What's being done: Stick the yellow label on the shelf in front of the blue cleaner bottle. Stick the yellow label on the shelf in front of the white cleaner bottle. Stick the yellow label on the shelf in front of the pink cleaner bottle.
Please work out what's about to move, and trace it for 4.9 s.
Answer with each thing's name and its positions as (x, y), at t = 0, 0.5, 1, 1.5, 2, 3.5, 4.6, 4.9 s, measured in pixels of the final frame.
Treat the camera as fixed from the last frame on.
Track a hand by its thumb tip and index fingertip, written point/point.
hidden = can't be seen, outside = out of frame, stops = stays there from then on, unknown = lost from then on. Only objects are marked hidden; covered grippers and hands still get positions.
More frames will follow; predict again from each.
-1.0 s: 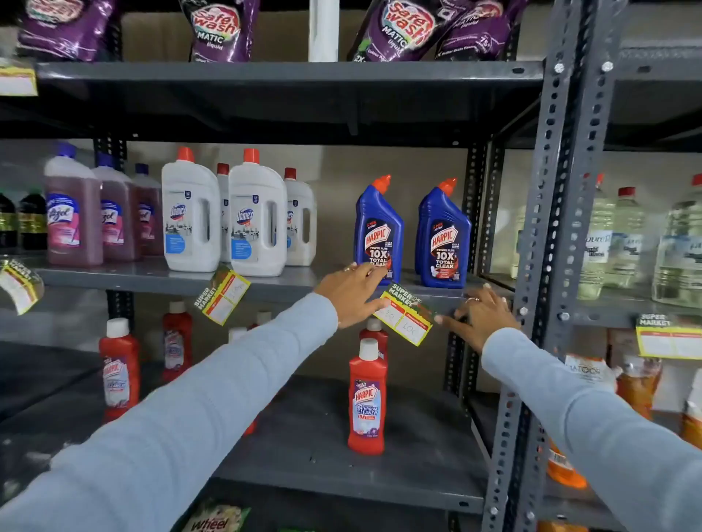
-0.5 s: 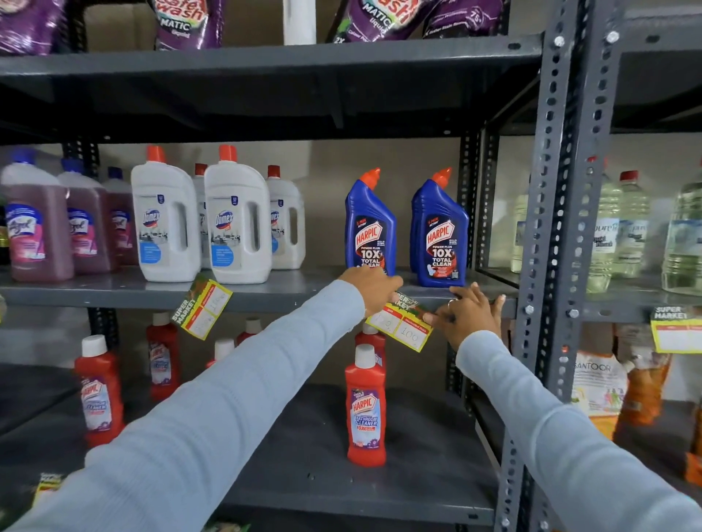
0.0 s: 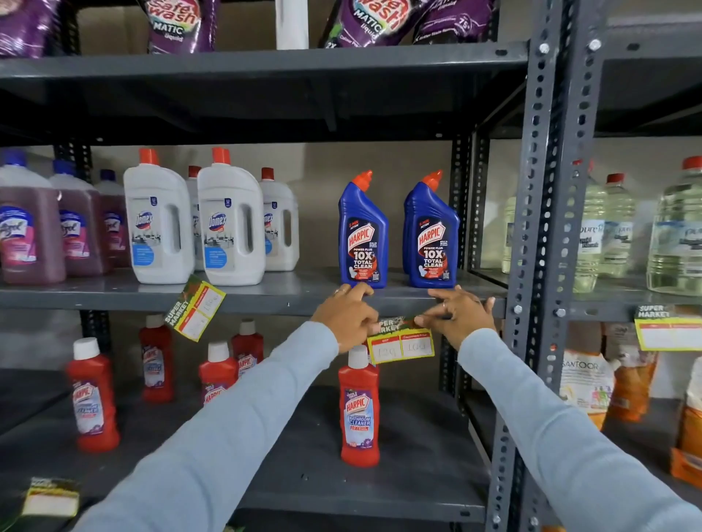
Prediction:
yellow supermarket price label: (399, 341) (400, 324) (397, 323) (396, 323) (396, 323) (396, 323) hidden hidden
yellow supermarket price label: (195, 309) (195, 309) (195, 309) (195, 309) (193, 312) (178, 316) (169, 316) (169, 316)
left hand: (377, 326)/(371, 328) (380, 303)/(373, 305) (381, 302)/(363, 308) (338, 308)/(336, 277) (166, 325)/(159, 321) (164, 297)/(150, 302) outside outside
right hand: (418, 318)/(418, 317) (419, 297)/(424, 300) (414, 301)/(424, 301) (443, 290)/(432, 277) (187, 282)/(199, 273) (190, 298)/(199, 299) outside outside/(2, 313)

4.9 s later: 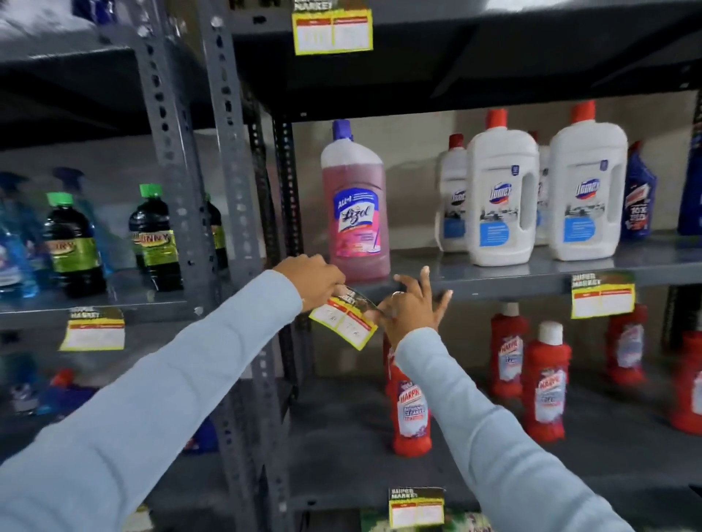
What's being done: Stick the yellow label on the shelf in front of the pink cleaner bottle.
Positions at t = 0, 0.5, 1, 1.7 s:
yellow supermarket price label: (347, 317) (363, 347) (359, 315) (357, 313)
left hand: (343, 286)/(336, 291) (339, 336)/(334, 339) (333, 298)/(324, 310) (331, 294)/(327, 267)
right hand: (365, 312)/(371, 314) (386, 332)/(387, 331) (377, 290)/(384, 300) (387, 286)/(395, 278)

